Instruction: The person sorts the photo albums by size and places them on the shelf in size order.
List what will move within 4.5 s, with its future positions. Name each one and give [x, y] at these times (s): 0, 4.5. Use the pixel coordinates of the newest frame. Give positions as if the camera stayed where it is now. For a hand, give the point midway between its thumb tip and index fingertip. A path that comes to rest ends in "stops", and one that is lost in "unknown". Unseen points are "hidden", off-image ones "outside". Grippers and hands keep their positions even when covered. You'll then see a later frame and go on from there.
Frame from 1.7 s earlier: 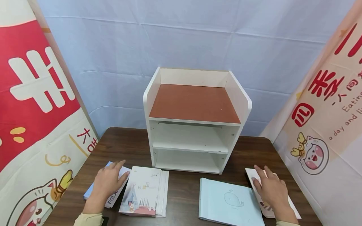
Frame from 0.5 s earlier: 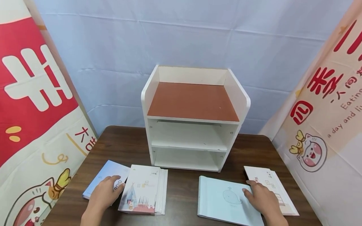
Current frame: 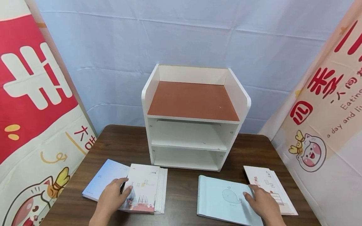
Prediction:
left hand: [135, 183] [203, 203]

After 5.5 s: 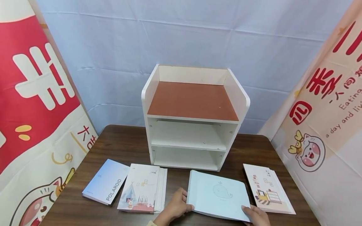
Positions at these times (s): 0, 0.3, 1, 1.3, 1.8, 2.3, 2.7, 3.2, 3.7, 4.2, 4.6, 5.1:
light blue whale photo album: [218, 195] [218, 195] [215, 190] [211, 189] [208, 187] [207, 184] [205, 181] [202, 176] [201, 169] [199, 158] [198, 151] [198, 144]
left hand: [195, 202] [195, 202] [191, 197] [188, 197] [184, 196] [181, 193] [178, 191] [173, 185] [170, 178] [166, 169] [165, 161] [163, 155]

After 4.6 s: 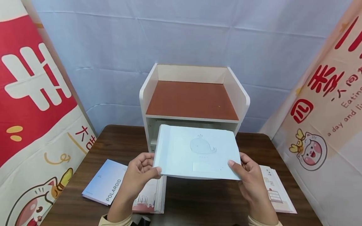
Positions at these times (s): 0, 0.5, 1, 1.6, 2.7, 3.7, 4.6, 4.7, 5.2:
light blue whale photo album: [197, 151] [197, 145] [197, 138] [196, 128] [196, 106] [194, 99] [192, 100] stops
left hand: [164, 162] [162, 155] [161, 149] [159, 138] [165, 113] [167, 102] [169, 105] stops
right hand: [233, 157] [234, 149] [236, 143] [236, 134] [231, 109] [222, 101] [222, 104] [221, 104] [219, 102]

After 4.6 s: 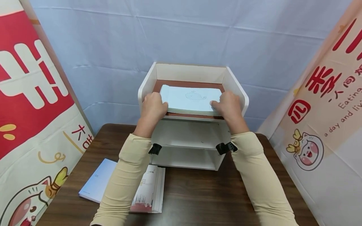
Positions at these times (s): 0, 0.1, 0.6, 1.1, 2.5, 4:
left hand: [168, 105] [167, 105] [168, 107] [172, 107] [162, 141] [149, 168]
right hand: [220, 104] [219, 104] [218, 102] [217, 104] [214, 139] [199, 164]

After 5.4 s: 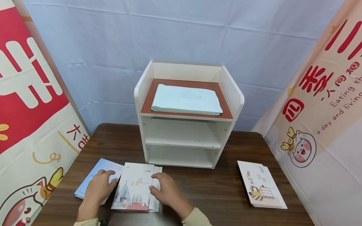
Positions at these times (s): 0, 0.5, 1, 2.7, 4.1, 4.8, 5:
left hand: [120, 177] [111, 179] [101, 182] [88, 183] [93, 181] [98, 182] [103, 182]
right hand: [155, 181] [141, 186] [127, 192] [107, 191] [120, 188] [138, 181] [143, 180]

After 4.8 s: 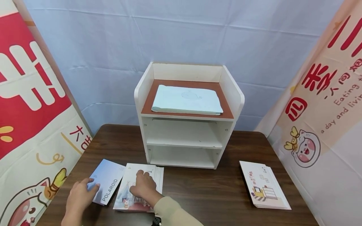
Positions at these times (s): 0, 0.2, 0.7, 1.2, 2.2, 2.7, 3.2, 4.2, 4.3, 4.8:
left hand: [100, 182] [105, 183] [114, 186] [119, 192] [127, 193] stops
right hand: [140, 181] [144, 180] [156, 179] [160, 181] [159, 182] [159, 182] [158, 187] [154, 192] [154, 192] [156, 190]

